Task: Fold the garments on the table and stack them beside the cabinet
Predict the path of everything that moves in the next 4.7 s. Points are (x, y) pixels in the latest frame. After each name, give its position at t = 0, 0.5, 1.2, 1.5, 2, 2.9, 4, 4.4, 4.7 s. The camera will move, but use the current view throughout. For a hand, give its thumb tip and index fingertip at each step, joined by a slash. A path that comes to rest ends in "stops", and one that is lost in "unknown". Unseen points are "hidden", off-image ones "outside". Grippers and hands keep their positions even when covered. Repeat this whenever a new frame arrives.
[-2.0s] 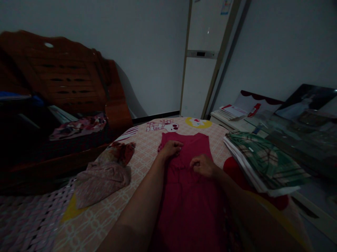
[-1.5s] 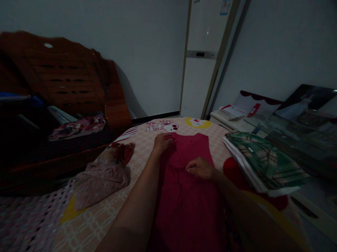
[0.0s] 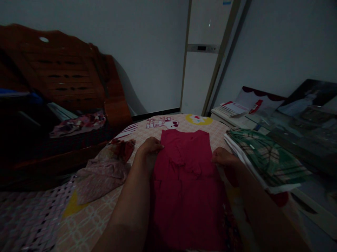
magenta sleeveless top: (186, 180) (186, 186) (186, 182) (185, 179) (185, 181) (185, 182) (188, 159) stops
left hand: (164, 148)/(159, 150) (164, 146)/(160, 149) (170, 144)/(167, 145) (171, 139)/(170, 141) (179, 162)/(178, 161) (178, 185)/(177, 183) (181, 134)/(182, 129) (179, 148)/(180, 139) (164, 142)/(164, 137)
right hand: (213, 161)/(216, 163) (181, 176)/(177, 176) (183, 167)/(180, 167) (188, 161)/(184, 162) (201, 186)/(201, 177) (198, 185)/(199, 183) (197, 136)/(195, 134) (192, 148)/(192, 141) (203, 144)/(204, 139)

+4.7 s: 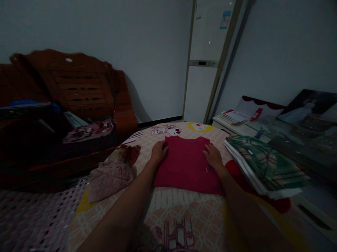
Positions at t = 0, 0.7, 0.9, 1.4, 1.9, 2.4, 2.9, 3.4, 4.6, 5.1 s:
magenta sleeveless top: (187, 164) (189, 164) (189, 164) (188, 165) (188, 165) (188, 165) (188, 164) (189, 172) stops
left hand: (167, 148)/(167, 143) (169, 144)/(165, 146) (168, 144)/(166, 145) (169, 146)/(166, 144) (167, 141)/(167, 141) (165, 143)/(165, 138) (169, 142)/(169, 141) (167, 160)/(168, 155) (186, 169)/(188, 156) (187, 176)/(190, 161)
right hand: (204, 151)/(205, 146) (210, 149)/(211, 149) (211, 149)/(210, 150) (207, 147)/(209, 145) (206, 144)/(207, 143) (205, 143)/(206, 141) (207, 142)/(207, 140) (213, 164)/(213, 162) (193, 166)/(189, 157) (189, 171)/(187, 159)

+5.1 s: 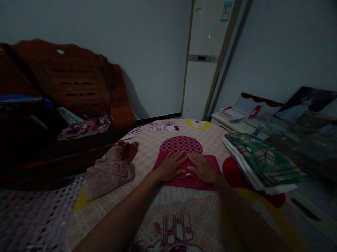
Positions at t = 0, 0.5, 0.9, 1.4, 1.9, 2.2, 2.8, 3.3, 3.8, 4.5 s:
magenta sleeveless top: (187, 170) (187, 171) (187, 171) (187, 171) (187, 169) (187, 170) (186, 170) (187, 170) (188, 167) (257, 143)
left hand: (186, 172)/(188, 157) (168, 160)/(165, 165) (170, 167)/(167, 170) (177, 168)/(174, 170) (163, 152)/(163, 150) (166, 153)/(161, 155) (164, 152)/(162, 150) (166, 157)/(160, 159) (166, 154)/(161, 155) (230, 113)/(231, 104)
right hand: (188, 168)/(186, 155) (189, 168)/(186, 156) (189, 168)/(186, 157) (198, 157)/(192, 151) (219, 151)/(217, 153) (215, 152)/(218, 158) (213, 156)/(215, 159) (212, 160)/(215, 159) (213, 155)/(215, 153) (297, 149)/(311, 147)

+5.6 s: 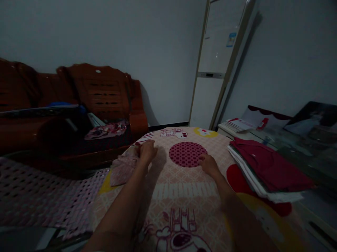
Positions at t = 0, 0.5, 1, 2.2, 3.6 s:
pale pink floral shirt: (126, 167) (125, 165) (182, 162) (187, 159) (183, 158)
left hand: (156, 148)/(156, 143) (149, 145)/(148, 147) (185, 145)/(182, 145) (175, 143)/(174, 143) (151, 132)/(150, 131)

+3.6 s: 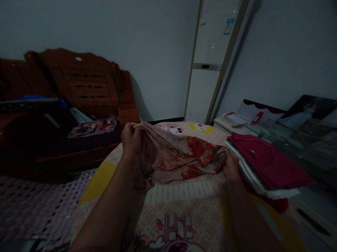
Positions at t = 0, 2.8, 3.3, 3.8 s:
pale pink floral shirt: (178, 157) (174, 159) (146, 184) (187, 166)
left hand: (141, 128)/(140, 127) (150, 147)/(152, 148) unknown
right hand: (226, 149)/(224, 150) (182, 170)/(175, 170) (165, 201)/(154, 183) unknown

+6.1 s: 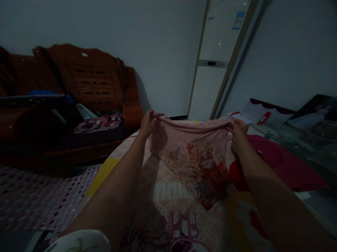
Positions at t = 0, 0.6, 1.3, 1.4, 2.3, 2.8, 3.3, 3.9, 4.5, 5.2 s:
pale pink floral shirt: (192, 154) (192, 157) (193, 152) (192, 152) (191, 161) (193, 156) (194, 156) (194, 156) (194, 161) (184, 171)
right hand: (228, 123)/(231, 120) (211, 161)/(206, 160) (197, 181)/(196, 182) (201, 175)/(200, 177) (202, 174)/(201, 172) (190, 188)/(190, 191) (201, 177)/(200, 178) (198, 178)/(198, 180) (185, 200)/(180, 193) (208, 176)/(205, 176)

